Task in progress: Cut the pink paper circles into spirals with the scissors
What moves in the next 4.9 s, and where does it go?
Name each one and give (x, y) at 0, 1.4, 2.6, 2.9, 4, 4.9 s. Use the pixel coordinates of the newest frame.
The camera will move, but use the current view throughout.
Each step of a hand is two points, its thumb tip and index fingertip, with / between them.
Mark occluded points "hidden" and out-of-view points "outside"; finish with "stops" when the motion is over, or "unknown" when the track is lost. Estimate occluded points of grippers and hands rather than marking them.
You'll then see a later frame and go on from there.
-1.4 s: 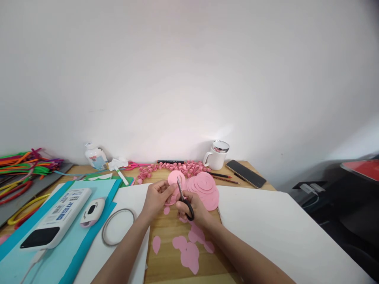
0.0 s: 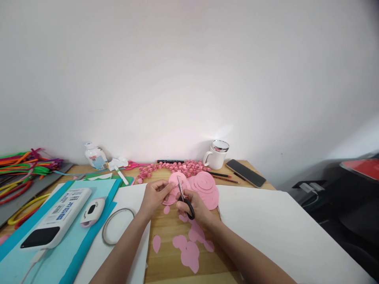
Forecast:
black-handled scissors: (184, 198) (173, 201) (196, 179) (188, 176) (192, 174) (194, 173)
pink paper spiral: (177, 182) (167, 191) (183, 187) (182, 185) (188, 188) (188, 188)
left hand: (176, 183)/(171, 194) (161, 188)/(164, 186) (171, 197)/(171, 194) (170, 200)/(172, 191) (169, 200)/(170, 201) (174, 199)/(173, 195)
right hand: (174, 206)/(178, 203) (179, 204)/(172, 198) (193, 182)/(192, 174) (193, 177)/(188, 172) (191, 182)/(192, 174) (193, 179)/(194, 175)

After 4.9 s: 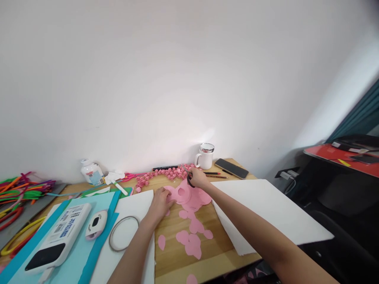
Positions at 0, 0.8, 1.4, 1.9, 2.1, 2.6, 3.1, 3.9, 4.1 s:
black-handled scissors: (189, 176) (195, 162) (188, 182) (183, 182) (183, 181) (189, 181) (184, 190) (183, 193) (183, 193)
pink paper spiral: (185, 190) (195, 180) stops
pink paper circle: (170, 193) (170, 193) (172, 194) (170, 193) (169, 191) (169, 179) (166, 174) (168, 177) (168, 177)
left hand: (174, 201)/(173, 198) (173, 200)/(173, 194) (175, 204)/(173, 194) (174, 202)/(172, 196) (168, 196)/(167, 200) (166, 182)/(164, 189) (174, 183)/(174, 193) (177, 187)/(176, 198) (177, 186)/(176, 197)
right hand: (189, 181)/(189, 177) (197, 169)/(194, 164) (183, 173)/(184, 182) (177, 176)/(180, 183) (176, 177)/(180, 182) (180, 187)/(183, 181) (177, 198)/(178, 192) (174, 200)/(180, 198) (174, 200)/(181, 199)

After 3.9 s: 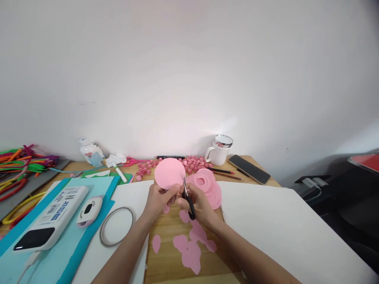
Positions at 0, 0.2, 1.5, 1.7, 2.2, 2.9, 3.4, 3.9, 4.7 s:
left hand: (180, 186)/(177, 198) (180, 185)/(178, 197) (178, 183)/(174, 197) (180, 186)/(173, 200) (180, 187)/(172, 200) (178, 184)/(172, 198) (180, 188)/(170, 201) (178, 185)/(168, 199) (179, 186)/(173, 198)

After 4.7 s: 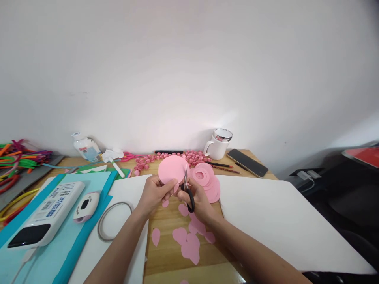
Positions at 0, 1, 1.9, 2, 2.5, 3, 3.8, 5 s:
left hand: (177, 180)/(172, 192) (177, 181)/(167, 191) (176, 179)/(165, 190) (175, 179)/(165, 189) (176, 178)/(167, 190) (177, 179)/(167, 192) (173, 175)/(168, 185) (175, 178)/(166, 187)

